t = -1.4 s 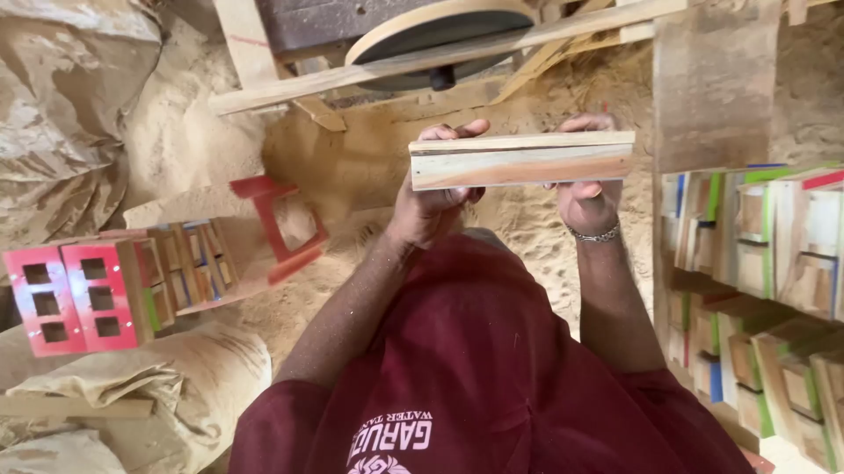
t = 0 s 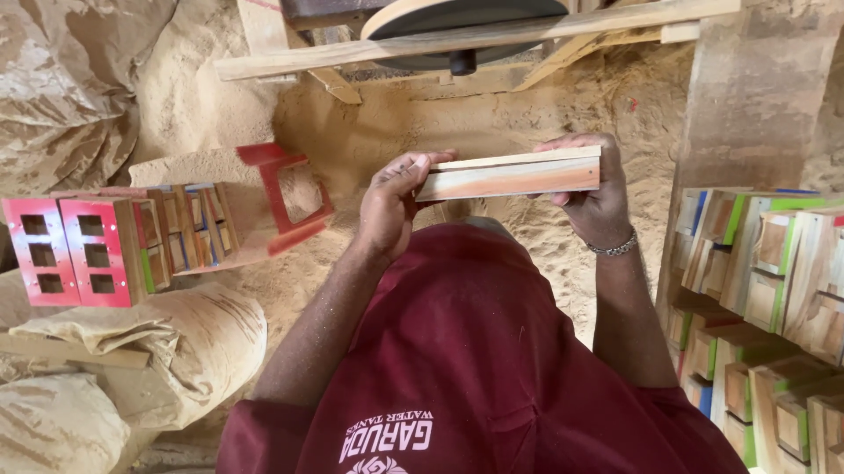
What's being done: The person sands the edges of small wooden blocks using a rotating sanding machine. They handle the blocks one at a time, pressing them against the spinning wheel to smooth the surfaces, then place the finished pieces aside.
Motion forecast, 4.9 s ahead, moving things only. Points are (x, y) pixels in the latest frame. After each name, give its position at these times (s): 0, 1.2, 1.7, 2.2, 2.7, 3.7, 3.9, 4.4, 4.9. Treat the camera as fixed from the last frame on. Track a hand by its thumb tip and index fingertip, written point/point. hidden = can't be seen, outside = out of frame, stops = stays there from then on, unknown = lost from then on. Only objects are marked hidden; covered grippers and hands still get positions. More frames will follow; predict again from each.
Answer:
red-faced wooden block with three holes: (508, 175) (478, 154) (411, 64) (413, 44) (417, 42) (565, 53) (610, 47) (530, 155) (484, 83)
left hand: (421, 162)/(443, 160) (402, 196)/(379, 164) (377, 74)/(388, 79) (384, 57)/(392, 63) (391, 55)/(395, 57) (544, 62)/(530, 80) (580, 63)/(560, 78) (502, 180)/(504, 142) (466, 69)/(482, 80)
right hand: (552, 201)/(571, 153) (532, 157)/(521, 136) (480, 44)/(449, 71) (478, 33)/(461, 71) (487, 26)/(468, 68) (647, 36)/(605, 59) (698, 35)/(645, 62) (528, 167)/(557, 129) (510, 64)/(486, 86)

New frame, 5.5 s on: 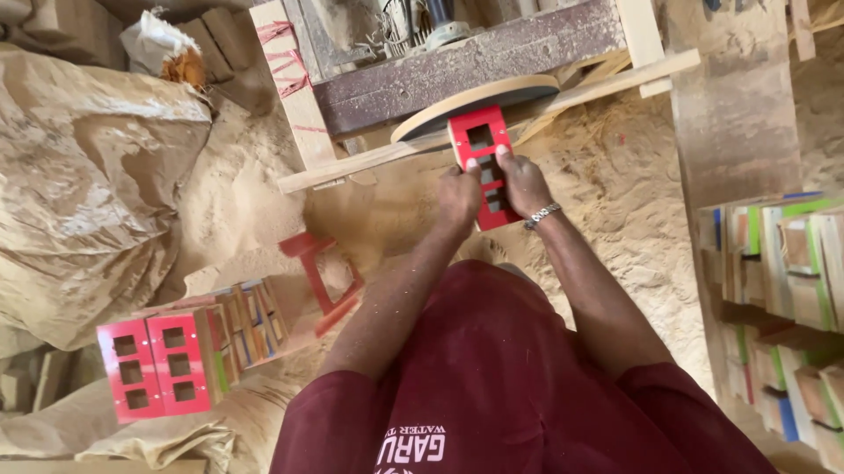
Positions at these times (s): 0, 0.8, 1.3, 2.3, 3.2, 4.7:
red-faced wooden block with three holes: (487, 169) (522, 155) (525, 223) (404, 143) (435, 99) (569, 165)
left hand: (472, 163)/(471, 171) (509, 155)/(507, 165) (505, 266)/(497, 232) (386, 162)/(381, 155) (415, 116)/(417, 111) (530, 187)/(508, 143)
right hand: (504, 147)/(495, 178) (541, 136)/(524, 152) (537, 262)/(535, 229) (457, 130)/(449, 159) (495, 77)/(479, 106) (618, 178)/(613, 125)

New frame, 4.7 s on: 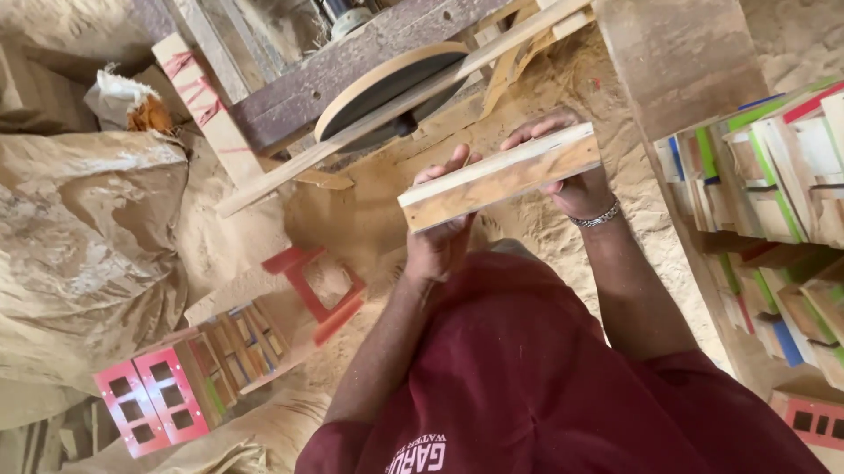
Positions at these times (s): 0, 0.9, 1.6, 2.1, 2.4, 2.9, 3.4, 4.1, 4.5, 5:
red-faced wooden block with three holes: (500, 178) (434, 190) (435, 172) (493, 151) (502, 155) (443, 211) (414, 158) (415, 138) (461, 123) (509, 96)
left hand: (465, 207)/(440, 164) (411, 180)/(426, 171) (418, 168)/(428, 168) (475, 148)/(478, 150) (489, 156)/(488, 166) (436, 221)/(440, 215) (395, 166)/(409, 158) (399, 147)/(408, 147) (448, 129)/(456, 129) (490, 107)/(506, 98)
right hand: (545, 186)/(536, 129) (445, 171)/(432, 185) (446, 146)/(447, 176) (502, 128)/(497, 147) (507, 143)/(505, 152) (444, 232)/(437, 206) (458, 139)/(440, 146) (453, 121)/(445, 130) (506, 96)/(490, 113) (577, 76)/(543, 82)

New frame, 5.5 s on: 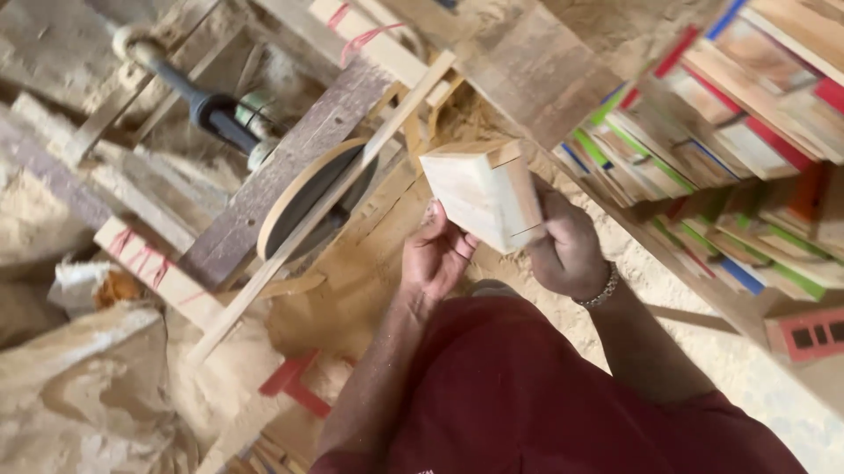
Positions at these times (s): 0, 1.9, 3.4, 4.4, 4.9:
red-faced wooden block with three holes: hidden hidden (279, 360) (398, 299) (421, 287)
left hand: (437, 201)/(457, 185) (439, 267)/(463, 266) (309, 350)/(318, 346) (363, 322)/(373, 327) (395, 320)/(406, 313)
right hand: (517, 219)/(509, 195) (763, 22)/outside (329, 368)/(329, 330) (413, 330)/(422, 303) (460, 288)/(455, 281)

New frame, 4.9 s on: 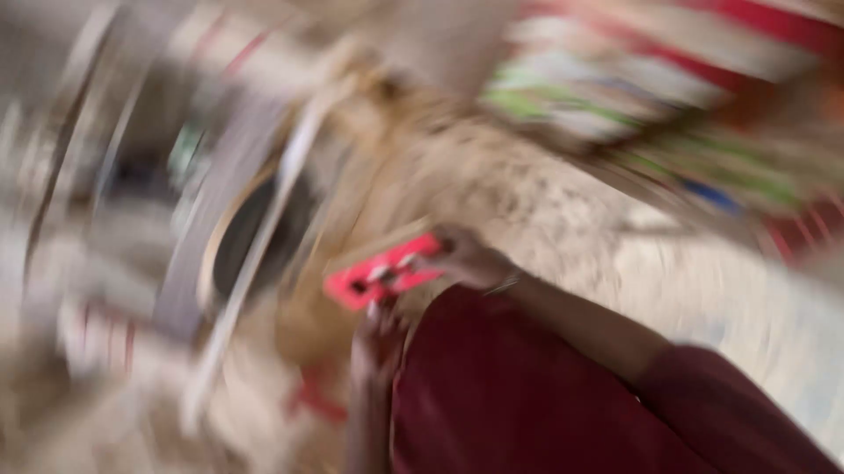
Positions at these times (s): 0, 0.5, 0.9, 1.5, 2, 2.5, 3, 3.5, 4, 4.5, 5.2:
red-faced wooden block with three holes: (385, 269) (246, 289) (201, 287) (198, 255) (237, 177) (262, 138) (238, 241) (259, 222) (294, 158) (313, 219) (291, 251)
left hand: (371, 305)/(381, 294) (249, 317)/(257, 311) (218, 310)/(221, 308) (211, 276)/(221, 273) (249, 197)/(257, 196) (270, 171)/(267, 169) (249, 267)/(250, 262) (270, 246)/(271, 244) (309, 176)/(316, 177) (343, 259)/(309, 257) (270, 260)/(292, 249)
right hand: (421, 261)/(418, 253) (264, 247)/(273, 258) (207, 243)/(235, 261) (200, 203)/(237, 224) (238, 122)/(267, 148) (274, 82)/(277, 102) (247, 191)/(267, 211) (262, 176)/(284, 193) (294, 106)/(313, 132) (317, 224)/(321, 187) (270, 231)/(292, 240)

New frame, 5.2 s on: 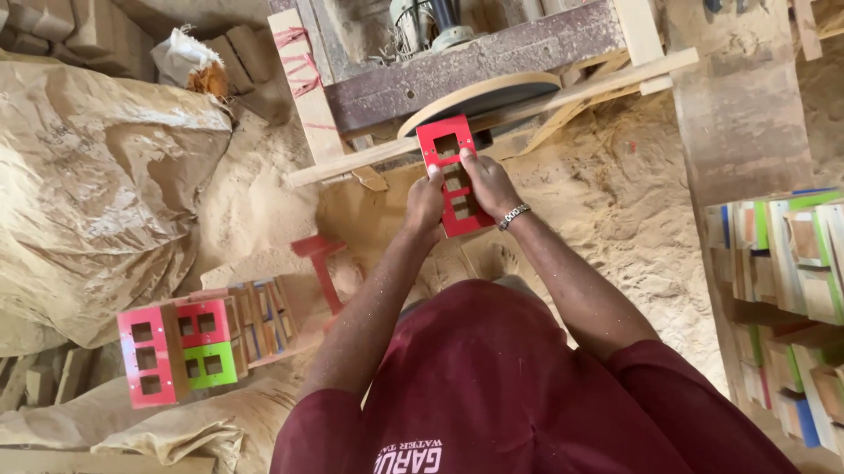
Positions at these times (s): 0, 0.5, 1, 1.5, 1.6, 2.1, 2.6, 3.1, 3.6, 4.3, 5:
red-faced wooden block with three holes: (455, 176) (490, 184) (537, 170) (503, 253) (475, 246) (412, 161) (411, 164) (419, 155) (448, 144) (508, 112) (471, 221)
left hand: (435, 166)/(453, 173) (478, 176)/(480, 187) (524, 160)/(526, 169) (469, 241)/(471, 227) (439, 243)/(438, 230) (386, 178)/(383, 168) (390, 185)/(385, 170) (395, 174)/(400, 161) (423, 161)/(428, 150) (480, 132)/(475, 120) (426, 247)/(424, 221)
right hand: (466, 150)/(460, 167) (503, 159)/(497, 182) (553, 142)/(537, 157) (513, 235)/(513, 223) (505, 229)/(505, 209) (461, 145)/(455, 171) (465, 142)/(448, 162) (477, 136)/(465, 167) (507, 123)/(489, 146) (569, 93)/(547, 116) (536, 224)/(513, 205)

